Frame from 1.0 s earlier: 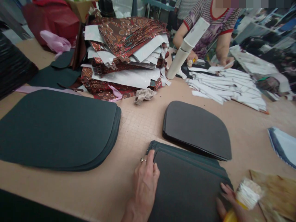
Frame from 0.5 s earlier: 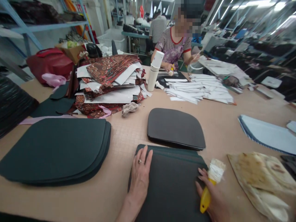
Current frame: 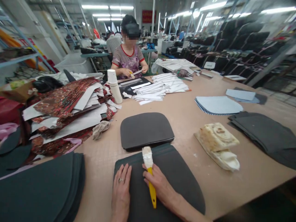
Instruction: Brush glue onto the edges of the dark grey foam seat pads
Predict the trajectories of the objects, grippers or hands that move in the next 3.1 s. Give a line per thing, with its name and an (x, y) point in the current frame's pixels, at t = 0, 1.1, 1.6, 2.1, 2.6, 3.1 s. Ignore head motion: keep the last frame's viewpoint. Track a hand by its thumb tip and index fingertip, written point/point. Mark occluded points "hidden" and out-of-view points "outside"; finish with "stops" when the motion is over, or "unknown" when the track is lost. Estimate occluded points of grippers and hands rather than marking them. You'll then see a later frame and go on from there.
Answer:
yellow-handled glue brush: (150, 175) (174, 160) (174, 161) (170, 165) (55, 196) (95, 190)
dark green fabric panel: (32, 191) (32, 191) (32, 191) outside outside outside
left hand: (120, 185)/(130, 168) (156, 169)/(150, 158) (107, 195)/(99, 183) outside outside outside
right hand: (147, 178)/(143, 176) (168, 166)/(166, 161) (167, 169)/(166, 161) (161, 178)/(160, 165) (31, 217)/(48, 188) (83, 218)/(76, 185)

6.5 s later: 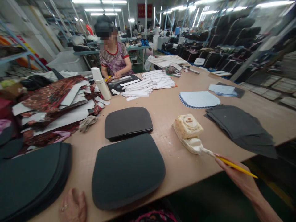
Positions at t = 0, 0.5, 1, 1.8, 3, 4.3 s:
yellow-handled glue brush: (224, 161) (159, 138) (109, 120) (106, 127) (117, 102) (150, 106)

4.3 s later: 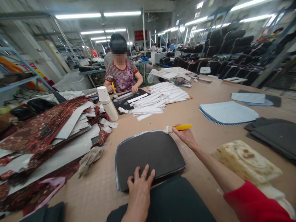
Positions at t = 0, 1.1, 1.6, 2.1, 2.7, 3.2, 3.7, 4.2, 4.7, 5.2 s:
yellow-handled glue brush: (178, 128) (206, 167) (134, 186) (150, 179) (206, 157) (223, 157) (240, 162) (222, 142) hidden outside
dark grey foam seat pad: (149, 157) (149, 157) (149, 157) (149, 157) (149, 157) (149, 157) (149, 157) (152, 151) (161, 171) outside
left hand: (144, 188)/(155, 172) (127, 176)/(132, 161) (117, 179)/(122, 164) (117, 179)/(123, 164) (143, 179)/(145, 162) (147, 182)/(151, 161) (143, 179)/(150, 167) (95, 203)/(104, 199) unknown
right hand: (172, 128)/(172, 128) (188, 163)/(187, 159) (124, 191)/(129, 190) (140, 182)/(143, 184) (195, 156)/(201, 164) (206, 154)/(209, 159) (223, 155)/(214, 149) (200, 162)/(207, 145) unknown

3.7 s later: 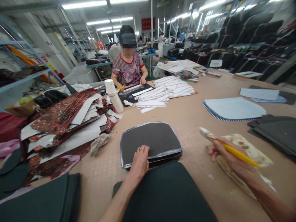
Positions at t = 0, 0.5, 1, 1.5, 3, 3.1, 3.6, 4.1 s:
yellow-handled glue brush: (228, 148) (211, 128) outside outside (224, 213) (223, 212) (223, 212) (222, 216)
dark grey foam seat pad: (150, 142) (152, 135) (156, 149) (168, 193) (164, 217) (163, 215) (159, 212) (162, 214)
left hand: (143, 159)/(149, 150) (107, 158)/(113, 156) unknown
right hand: (213, 142)/(207, 138) (190, 144)/(198, 131) (271, 209)/(279, 186) outside/(254, 218) outside/(208, 200) outside/(208, 202) outside/(209, 202) outside/(210, 208)

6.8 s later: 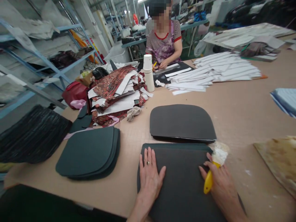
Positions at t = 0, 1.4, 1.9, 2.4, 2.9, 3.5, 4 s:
yellow-handled glue brush: (214, 168) (256, 202) (267, 201) (200, 171) (200, 170) (197, 173) (197, 173)
left hand: (163, 166)/(155, 150) (206, 148)/(208, 139) (191, 166)/(199, 155) (174, 167)/(164, 150) (152, 173)/(146, 157) (183, 211)/(175, 182) (95, 176)/(93, 165)
right hand: (200, 170)/(203, 165) (235, 191)/(240, 191) (233, 189)/(240, 188) (189, 175)/(191, 170) (188, 173)/(190, 170) (186, 178)/(188, 174) (186, 176)/(189, 173)

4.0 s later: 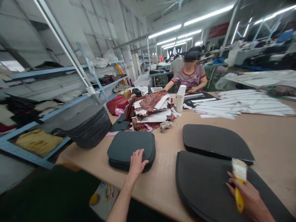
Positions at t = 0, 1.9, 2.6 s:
yellow-handled glue brush: (239, 184) (212, 150) outside
dark green fabric panel: (130, 146) (165, 165) (218, 185)
left hand: (145, 160)/(145, 151) (153, 161)/(153, 158) (182, 172)/(171, 159)
right hand: (227, 185)/(230, 185) (205, 160)/(203, 151) (271, 191)/(277, 189)

